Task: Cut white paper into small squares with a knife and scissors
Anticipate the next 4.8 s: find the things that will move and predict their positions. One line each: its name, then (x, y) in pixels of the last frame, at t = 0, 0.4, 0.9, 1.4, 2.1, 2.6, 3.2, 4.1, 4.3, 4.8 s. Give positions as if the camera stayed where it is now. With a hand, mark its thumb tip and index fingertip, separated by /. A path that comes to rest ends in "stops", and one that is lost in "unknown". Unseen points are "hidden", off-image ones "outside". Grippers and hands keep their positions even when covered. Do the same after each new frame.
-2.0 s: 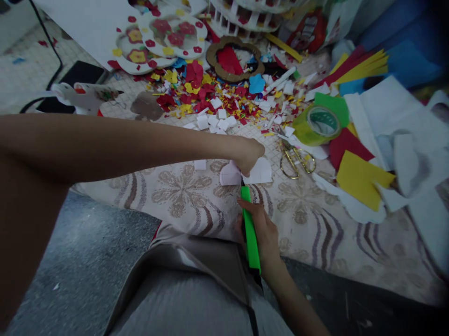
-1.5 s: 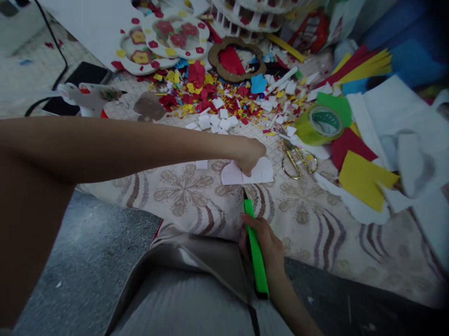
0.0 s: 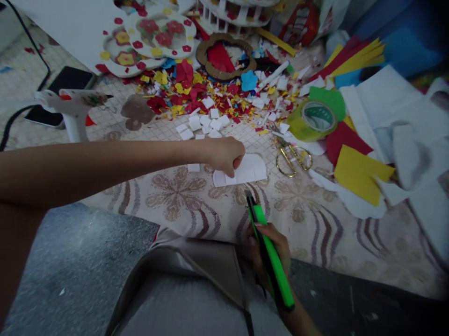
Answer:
green utility knife: (272, 255) (271, 255) (264, 252) (242, 233) (235, 230) (234, 232) (251, 258) (264, 258) (269, 243) (263, 240)
left hand: (230, 175)/(233, 169) (229, 174)/(233, 170) (230, 175)/(234, 170) (230, 175)/(233, 169) (230, 175)/(233, 169) (229, 176)/(233, 170) (230, 175)/(234, 170) (216, 176)/(223, 170) stops
right hand: (252, 238)/(253, 230) (251, 238)/(253, 229) (247, 234)/(244, 225) (234, 222)/(224, 208) (231, 220)/(221, 205) (234, 222)/(220, 207) (240, 241)/(233, 231) (243, 241)/(241, 231) (248, 228)/(248, 218) (245, 226)/(245, 217)

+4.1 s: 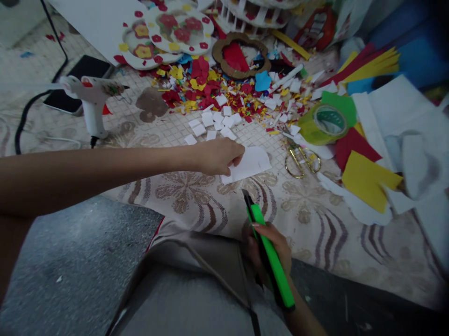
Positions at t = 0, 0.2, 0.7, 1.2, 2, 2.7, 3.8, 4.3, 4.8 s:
green utility knife: (271, 254) (277, 240) (271, 237) (270, 237) (267, 238) (240, 228) (235, 226) (238, 229) (251, 243)
right hand: (250, 237)/(249, 227) (256, 224)/(257, 214) (253, 223)/(254, 213) (252, 222)/(252, 213) (249, 223)/(245, 214) (230, 219)/(222, 206) (231, 217)/(219, 204) (232, 222)/(219, 207) (239, 230)/(229, 222)

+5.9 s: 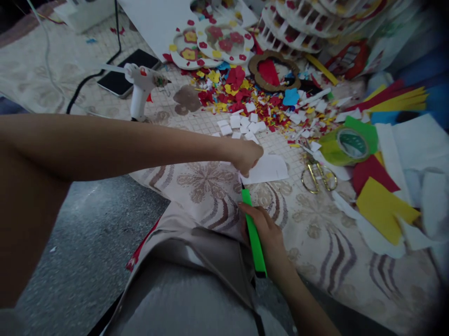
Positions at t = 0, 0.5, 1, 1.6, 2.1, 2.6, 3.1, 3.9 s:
green utility knife: (253, 231) (268, 244) (257, 227) (253, 226) (272, 249) (259, 227) (254, 224) (290, 255)
right hand: (249, 223)/(237, 207) (256, 231)/(248, 220) (251, 221)/(239, 204) (248, 218)/(237, 204) (257, 233)/(251, 225) (251, 221)/(241, 205) (247, 217)/(239, 202) (270, 240)/(273, 231)

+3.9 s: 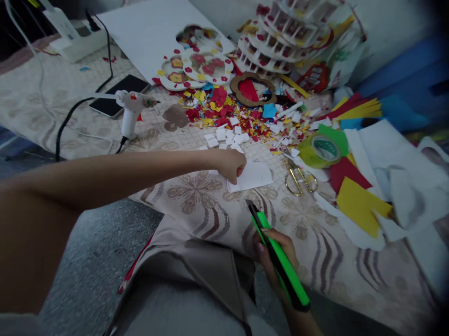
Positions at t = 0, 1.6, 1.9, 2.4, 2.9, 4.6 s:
green utility knife: (279, 257) (326, 212) (296, 182) (306, 193) (305, 192) (321, 185)
white cloud-shaped paper: (250, 177) (255, 172) (256, 171) (257, 174) (258, 175) (260, 189)
left hand: (233, 182)/(238, 178) (238, 179)/(241, 171) (254, 173)/(261, 167) (254, 175)/(261, 169) (261, 183)/(265, 170) (260, 207)/(272, 181)
right hand: (260, 245)/(262, 235) (302, 198)/(306, 187) (280, 177)/(282, 166) (284, 186)/(287, 177) (285, 184)/(289, 174) (305, 180)/(307, 172)

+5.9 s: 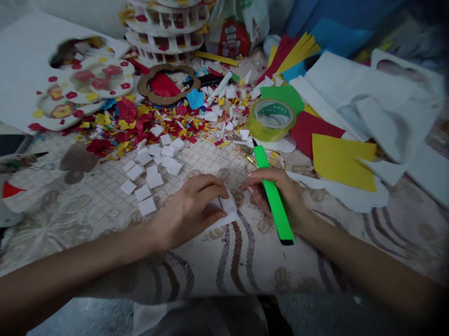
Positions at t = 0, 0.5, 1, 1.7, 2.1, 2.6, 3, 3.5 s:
green utility knife: (273, 193) (276, 197) (277, 201) (279, 184) (280, 174) (282, 167) (270, 180) (273, 186)
white cloud-shaped paper: (216, 210) (216, 204) (216, 203) (211, 204) (203, 190) (192, 197) (200, 193) (205, 210)
left hand: (224, 209)/(229, 202) (214, 219)/(232, 214) (213, 219)/(232, 214) (215, 220)/(222, 188) (212, 205)/(209, 171) (190, 174)/(194, 162) (207, 210)/(212, 173) (206, 225)/(221, 183)
right hand: (250, 192)/(247, 179) (251, 187)/(246, 190) (250, 196)/(244, 194) unknown

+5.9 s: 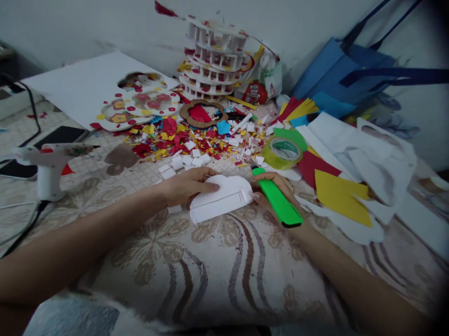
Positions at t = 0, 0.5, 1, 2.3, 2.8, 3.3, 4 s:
green utility knife: (276, 198) hidden hidden (324, 174) stops
white cloud-shaped paper: (221, 197) (221, 198) (223, 195) (225, 192) (229, 190) (241, 208) (228, 192)
gold-handled scissors: (266, 183) (266, 183) (266, 183) (267, 181) (276, 173) (269, 189) (272, 180)
left hand: (223, 191)/(223, 181) (222, 192)/(218, 185) (224, 191)/(221, 183) (225, 190)/(225, 179) (228, 188)/(228, 177) (242, 206)/(240, 196) (229, 194)/(221, 178)

